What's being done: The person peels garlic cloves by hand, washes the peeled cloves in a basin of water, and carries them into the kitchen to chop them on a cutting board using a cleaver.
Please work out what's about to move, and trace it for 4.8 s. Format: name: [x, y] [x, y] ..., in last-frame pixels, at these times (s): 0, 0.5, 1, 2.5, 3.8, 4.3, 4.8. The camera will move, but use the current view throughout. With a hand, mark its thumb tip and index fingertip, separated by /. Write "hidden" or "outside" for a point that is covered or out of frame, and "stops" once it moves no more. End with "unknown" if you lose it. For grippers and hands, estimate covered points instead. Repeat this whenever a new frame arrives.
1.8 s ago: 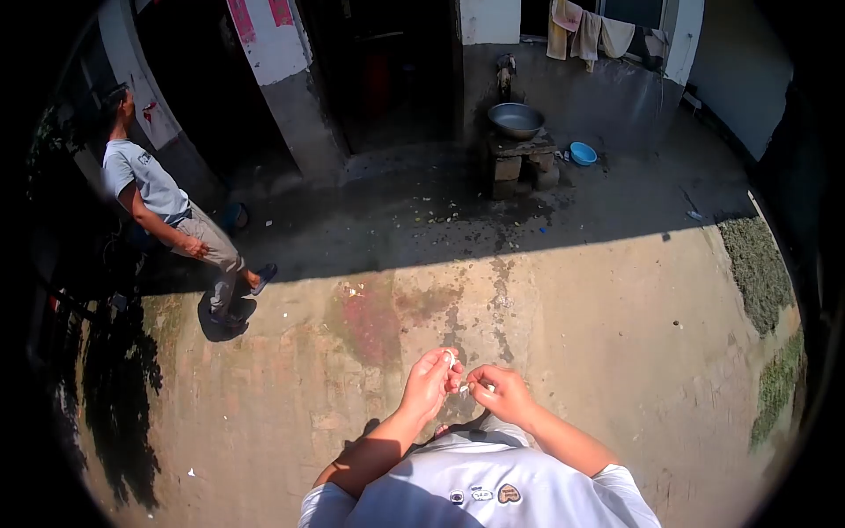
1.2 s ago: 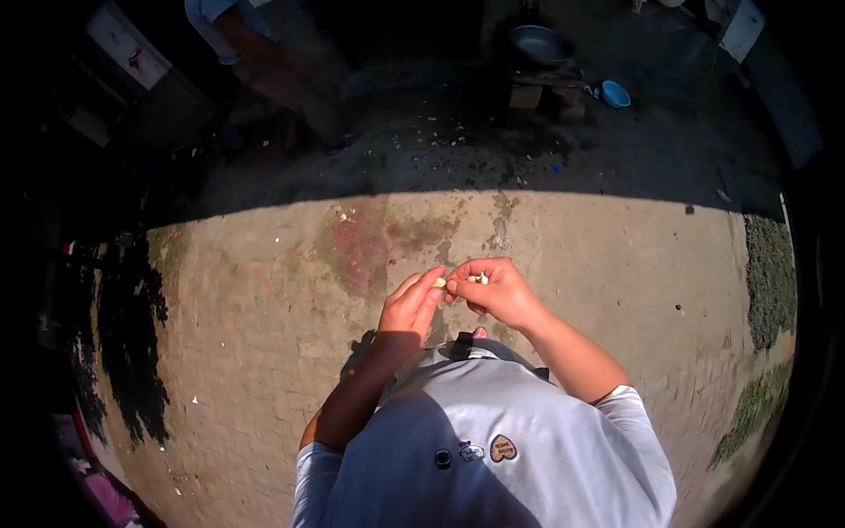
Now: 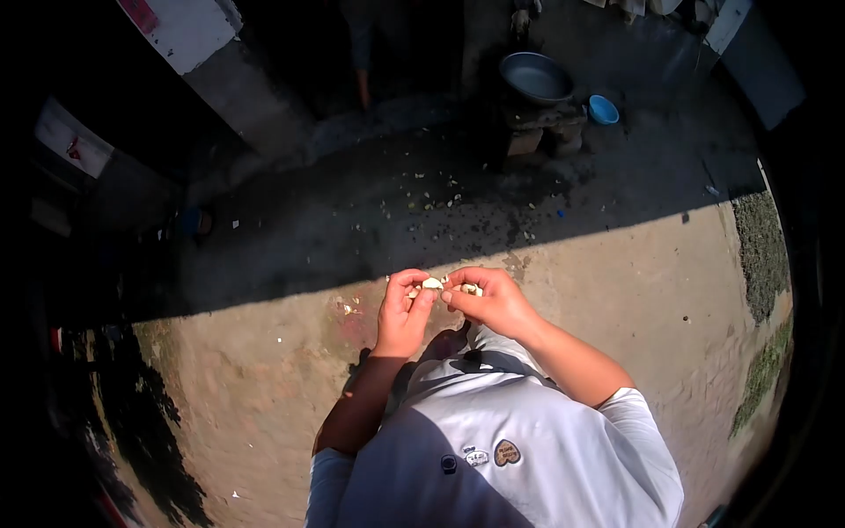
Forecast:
pale garlic cloves: [432, 284] [425, 143] [441, 66] [400, 0] [412, 5] [415, 6] [410, 11]
bunch of unpeeled garlic cloves: [471, 289] [457, 145] [476, 58] outside [427, 0] stops
left hand: [428, 289]/[423, 275] [425, 148]/[424, 142] [436, 64]/[443, 62] outside [411, 9]/[412, 7] [413, 8]/[416, 8] [406, 9]/[413, 8]
right hand: [448, 293]/[444, 293] [438, 146]/[437, 145] [461, 58]/[462, 67] outside/[416, 1] [418, 1]/[417, 4] stops

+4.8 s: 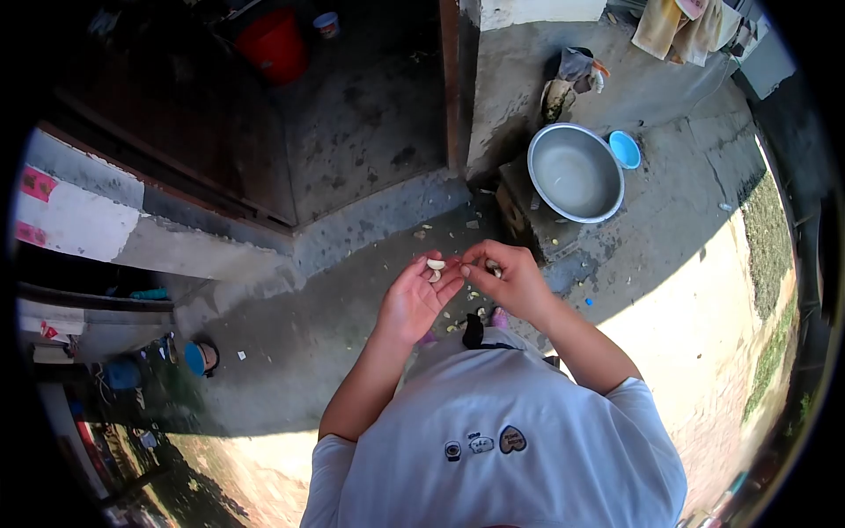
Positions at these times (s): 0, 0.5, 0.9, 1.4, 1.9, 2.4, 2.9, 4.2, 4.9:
pale garlic cloves: [436, 268] [440, 277] [446, 276] [453, 279] [457, 284] [451, 277] [443, 270] [439, 261] [454, 277]
bunch of unpeeled garlic cloves: [495, 269] [492, 272] [490, 275] [497, 272] [496, 274] [494, 268] [486, 279] stops
left hand: [425, 261]/[439, 253] [429, 267]/[441, 259] [441, 281]/[446, 271] [450, 291]/[450, 277] [454, 293]/[457, 278] [450, 283]/[451, 267] [435, 269]/[446, 263] [436, 273]/[441, 260] [457, 283]/[456, 271]
right hand: [466, 270]/[469, 265] [456, 286]/[453, 270] [463, 282]/[461, 273] [466, 282]/[462, 284] [467, 285]/[465, 286] [466, 277]/[460, 280] [469, 287]/[465, 291] [469, 291]/[466, 289] [470, 286]/[466, 271]

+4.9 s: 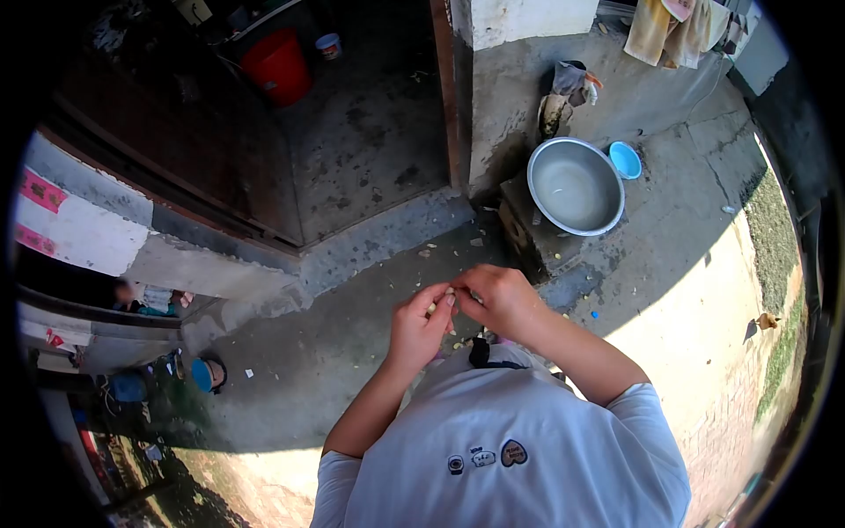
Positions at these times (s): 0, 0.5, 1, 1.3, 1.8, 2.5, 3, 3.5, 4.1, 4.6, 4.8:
pale garlic cloves: [449, 292] [453, 289] [438, 273] [449, 278] [454, 279] [462, 270] [479, 272] [504, 268] [530, 261] stops
bunch of unpeeled garlic cloves: [482, 295] [480, 291] [481, 289] [482, 288] [484, 285] [501, 269] [517, 268] [556, 257] [568, 261] [570, 250] [573, 243]
left hand: [451, 298]/[451, 286] [454, 294]/[454, 283] [437, 278]/[442, 268] [449, 285]/[450, 272] [454, 285]/[452, 273] [461, 280]/[458, 264] [469, 271]/[479, 263] [500, 273]/[509, 259] [525, 260]/[528, 255] [519, 254]/[522, 251] [522, 252]/[523, 250]
right hand: [464, 300]/[459, 286] [467, 295]/[465, 283] [470, 284]/[471, 274] [465, 285]/[464, 273] [470, 287]/[468, 274] [479, 275]/[477, 269] [499, 273]/[499, 263] [536, 256]/[536, 248] [548, 267]/[545, 255] [549, 263]/[549, 258] [552, 251]/[546, 245]

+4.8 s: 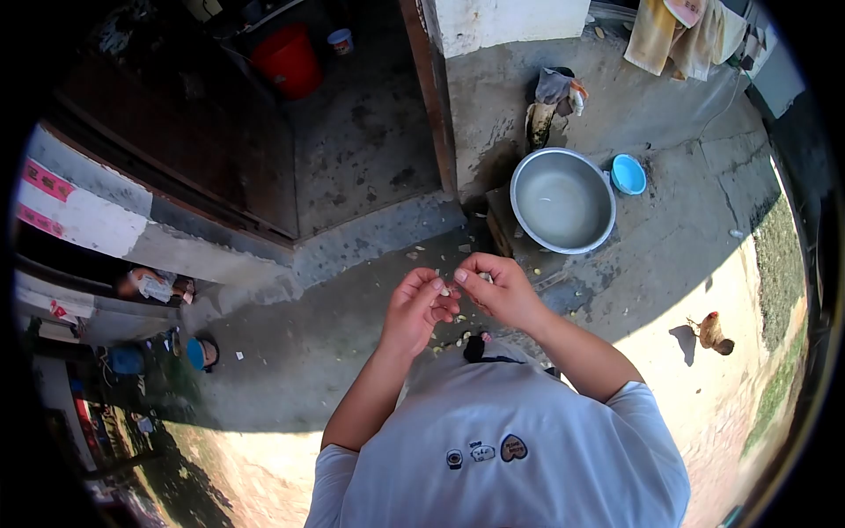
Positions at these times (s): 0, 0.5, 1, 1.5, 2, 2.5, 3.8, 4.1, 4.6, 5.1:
pale garlic cloves: [442, 289] [420, 259] [363, 164] [309, 148] [315, 136] [341, 107] [373, 96] [377, 97] [379, 100] [372, 103]
bunch of unpeeled garlic cloves: [485, 277] [449, 250] [372, 172] hidden hidden hidden hidden hidden hidden hidden
left hand: [436, 279]/[439, 277] [444, 258]/[438, 237] [354, 162]/[363, 158] [308, 143]/[315, 141] [312, 133]/[311, 134] [336, 108]/[337, 107] [367, 99]/[369, 93] [369, 100]/[374, 94] [373, 102]/[378, 97] [371, 106]/[372, 97]
right hand: [456, 284]/[455, 276] [447, 209]/[426, 216] [371, 144]/[354, 162] [317, 145]/[315, 136] [320, 144]/[326, 138] [353, 109]/[356, 109] [388, 96]/[385, 93] stops

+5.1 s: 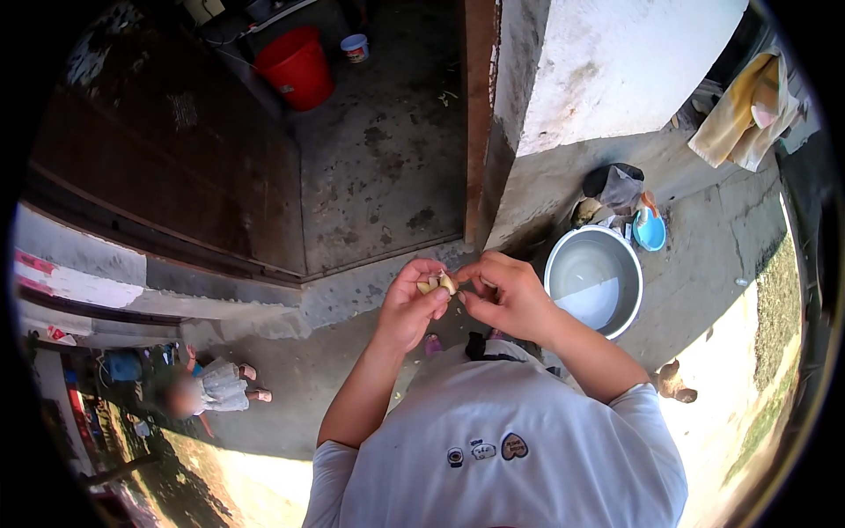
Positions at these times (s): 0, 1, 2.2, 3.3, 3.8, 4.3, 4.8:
pale garlic cloves: [442, 282] [429, 278] [444, 284] [450, 304] [449, 299] [433, 302] [436, 306]
left hand: [443, 290]/[442, 269] [435, 280]/[432, 269] [447, 288]/[449, 275] [458, 313]/[454, 288] [446, 302]/[449, 288] [430, 304]/[437, 295] [444, 315]/[436, 301]
right hand: [470, 293]/[469, 283] [395, 389]/[391, 382] [467, 299]/[466, 287] [470, 304]/[470, 296] [468, 300]/[468, 293] [478, 291]/[481, 285] [456, 309]/[453, 306]

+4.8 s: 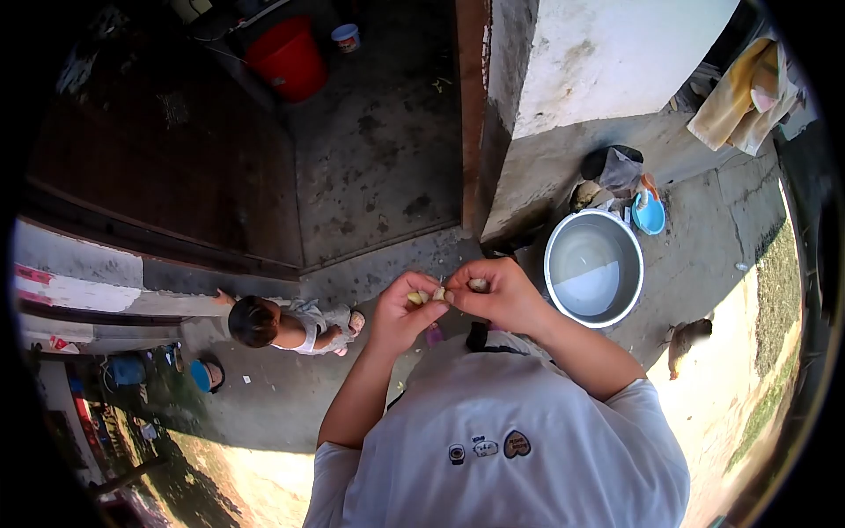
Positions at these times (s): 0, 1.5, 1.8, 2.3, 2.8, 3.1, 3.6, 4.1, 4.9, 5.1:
pale garlic cloves: [433, 294] [447, 281] [434, 273] [443, 276] [442, 272] [443, 272] [442, 273] [431, 273] [451, 283] [462, 286]
bunch of unpeeled garlic cloves: [478, 284] [486, 277] hidden hidden hidden hidden hidden hidden [500, 277] [496, 287]
left hand: [442, 303]/[434, 289] [442, 286]/[448, 281] [424, 271]/[442, 270] [433, 274]/[444, 273] [432, 271]/[445, 268] [434, 270]/[446, 269] [430, 269]/[447, 266] [422, 269]/[443, 255] [467, 281]/[473, 274] [489, 284]/[484, 268]
right hand: [454, 297]/[451, 294] [467, 286]/[470, 284] [470, 278]/[472, 272] [457, 291]/[458, 281] [455, 292]/[455, 280] [452, 293]/[457, 281] [458, 288]/[460, 277] [475, 266]/[484, 266] [520, 227]/[475, 236] [508, 243]/[475, 237]

